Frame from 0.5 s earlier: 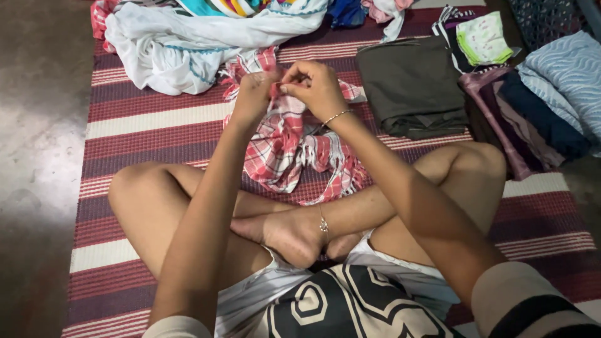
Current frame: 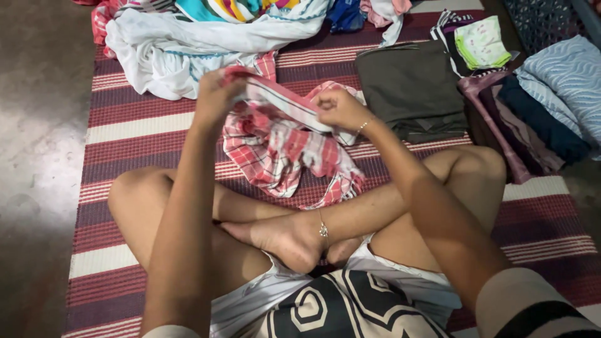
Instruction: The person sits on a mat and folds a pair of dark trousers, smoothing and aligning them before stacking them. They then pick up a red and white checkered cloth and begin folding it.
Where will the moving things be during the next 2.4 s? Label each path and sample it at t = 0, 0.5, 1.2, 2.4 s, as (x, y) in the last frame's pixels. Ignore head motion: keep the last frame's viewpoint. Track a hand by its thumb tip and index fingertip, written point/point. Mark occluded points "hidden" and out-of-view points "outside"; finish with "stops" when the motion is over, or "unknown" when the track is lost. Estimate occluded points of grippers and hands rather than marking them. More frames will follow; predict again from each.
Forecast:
red and white checkered cloth: (285, 131) (266, 122) (262, 121) (253, 125)
left hand: (245, 84)/(248, 84) (167, 55)/(153, 41) (161, 45)/(141, 21) (135, 57)/(121, 37)
right hand: (316, 117)/(317, 108) (328, 127)/(335, 125) (344, 129)/(342, 122) (331, 122)/(343, 115)

